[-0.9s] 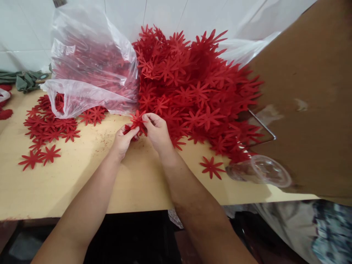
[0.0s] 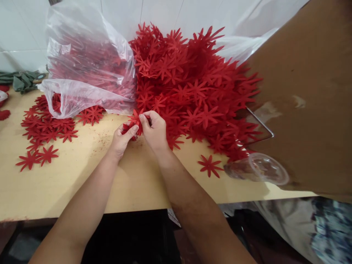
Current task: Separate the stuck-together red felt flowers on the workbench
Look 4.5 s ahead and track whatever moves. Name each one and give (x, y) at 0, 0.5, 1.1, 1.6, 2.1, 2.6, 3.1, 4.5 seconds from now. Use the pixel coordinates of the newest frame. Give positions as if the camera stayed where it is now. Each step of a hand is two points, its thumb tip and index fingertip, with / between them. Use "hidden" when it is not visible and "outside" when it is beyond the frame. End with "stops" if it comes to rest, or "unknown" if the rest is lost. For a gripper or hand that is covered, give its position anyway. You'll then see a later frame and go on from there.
stack of red felt flowers: (132, 126) (128, 128) (128, 129) (126, 129) (125, 129) (128, 129) (128, 129) (134, 124)
red felt flower: hidden (133, 122) (134, 118) (133, 118) (147, 107) (194, 92) (236, 67) hidden
left hand: (137, 125)/(134, 127) (130, 124)/(127, 126) (128, 119)/(130, 124) (132, 124)/(128, 125) (132, 124)/(131, 124) (127, 125)/(131, 122) (130, 126)/(132, 124) (129, 124)/(137, 125)
right hand: (141, 115)/(140, 120) (132, 123)/(135, 125) (135, 118)/(135, 123) (133, 122)/(135, 120) (144, 111)/(142, 117) (191, 100)/(192, 101) (206, 86)/(247, 56) (134, 122)/(135, 123)

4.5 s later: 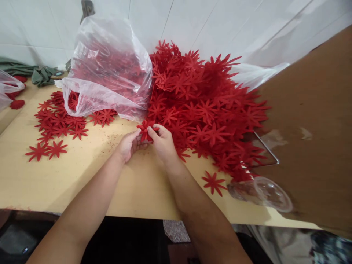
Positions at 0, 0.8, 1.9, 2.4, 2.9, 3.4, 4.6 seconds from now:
stack of red felt flowers: (146, 131) (148, 129) (144, 134) (142, 136) (142, 138) (143, 136) (135, 128)
left hand: (141, 129)/(148, 131) (148, 134)/(148, 132) (147, 133)/(144, 139) (146, 134)/(144, 138) (147, 139)/(148, 137) (144, 132)/(145, 133) (139, 128)/(132, 124)
right hand: (147, 128)/(146, 129) (150, 128)/(150, 126) (158, 128)/(156, 125) (161, 124)/(163, 124) (164, 125)/(166, 122) (156, 126)/(153, 131) (189, 119)/(203, 108)

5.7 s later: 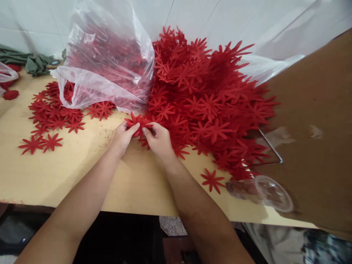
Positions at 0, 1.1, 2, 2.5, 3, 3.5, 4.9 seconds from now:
stack of red felt flowers: (136, 125) (131, 121) (132, 122) (132, 123) (144, 122) (143, 126) (138, 128)
left hand: (141, 124)/(138, 123) (135, 121)/(133, 120) (136, 122)/(135, 121) (136, 122)/(135, 123) (141, 124)/(145, 128) (144, 125)/(144, 125) (140, 128)/(139, 126)
right hand: (142, 129)/(141, 128) (196, 107)/(189, 118) (199, 120)/(198, 105) (161, 122)/(168, 106) (143, 128)/(145, 125) (157, 120)/(157, 121) (158, 117)/(157, 125)

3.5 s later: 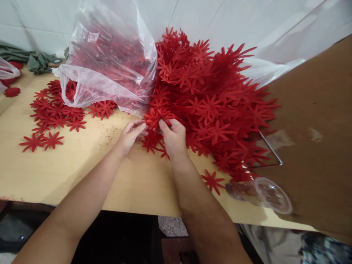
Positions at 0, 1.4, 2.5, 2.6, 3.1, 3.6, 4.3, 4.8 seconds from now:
stack of red felt flowers: (144, 126) (139, 128) (144, 126) (145, 126) (146, 124) (147, 124) (141, 128) (138, 132)
loose bunch of red felt flowers: (158, 117) (160, 117) (155, 120) (156, 121) (156, 120) (157, 121) (168, 115) (160, 118)
left hand: (145, 125)/(145, 125) (141, 128)/(140, 126) (145, 127)/(143, 124) (149, 129)/(146, 125) (150, 131)/(148, 125) (149, 130)/(148, 126) (144, 129)/(143, 128) (140, 129)/(144, 129)
right hand: (159, 120)/(158, 121) (159, 117)/(158, 125) (151, 122)/(150, 124) (150, 123)/(152, 122) (150, 123)/(149, 128) (149, 124)/(153, 122) (165, 115)/(163, 127) (157, 118)/(159, 128)

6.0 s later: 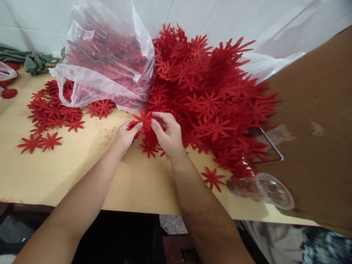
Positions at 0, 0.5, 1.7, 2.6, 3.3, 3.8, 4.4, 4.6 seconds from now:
stack of red felt flowers: (141, 122) (147, 123) (131, 121) (142, 128) (144, 126) (136, 126) (139, 126) (139, 125)
loose bunch of red felt flowers: (157, 125) (157, 120) (153, 123) (167, 118) (157, 115) (157, 115) (154, 117) (154, 116)
left hand: (144, 123)/(141, 125) (149, 127)/(146, 131) (135, 120)/(133, 122) (148, 131)/(145, 124) (156, 132)/(149, 124) (145, 125)/(142, 125) (145, 125)/(145, 126) (147, 125)/(147, 126)
right hand: (151, 121)/(150, 115) (152, 120)/(154, 124) (152, 119)/(156, 131) (172, 110)/(170, 122) (154, 118)/(152, 129) (158, 116)/(155, 125) (144, 126)/(143, 125) (146, 124)/(145, 125)

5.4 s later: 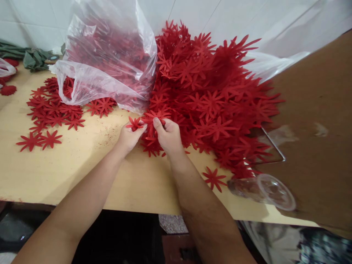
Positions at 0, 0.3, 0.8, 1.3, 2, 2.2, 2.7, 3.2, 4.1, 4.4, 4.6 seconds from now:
loose bunch of red felt flowers: (156, 117) (157, 117) (156, 116) (154, 119) (151, 121) (148, 120) (153, 117) (158, 116) (151, 123) hidden hidden
right hand: (153, 118)/(157, 130) (148, 122)/(147, 122) (152, 119)/(158, 132) (145, 122)/(153, 133) (149, 120)/(152, 128) (148, 123)/(151, 123) (144, 125)/(146, 121) (152, 119)/(154, 122) (142, 128)/(146, 118) (147, 126)/(148, 125) (148, 125)/(153, 127)

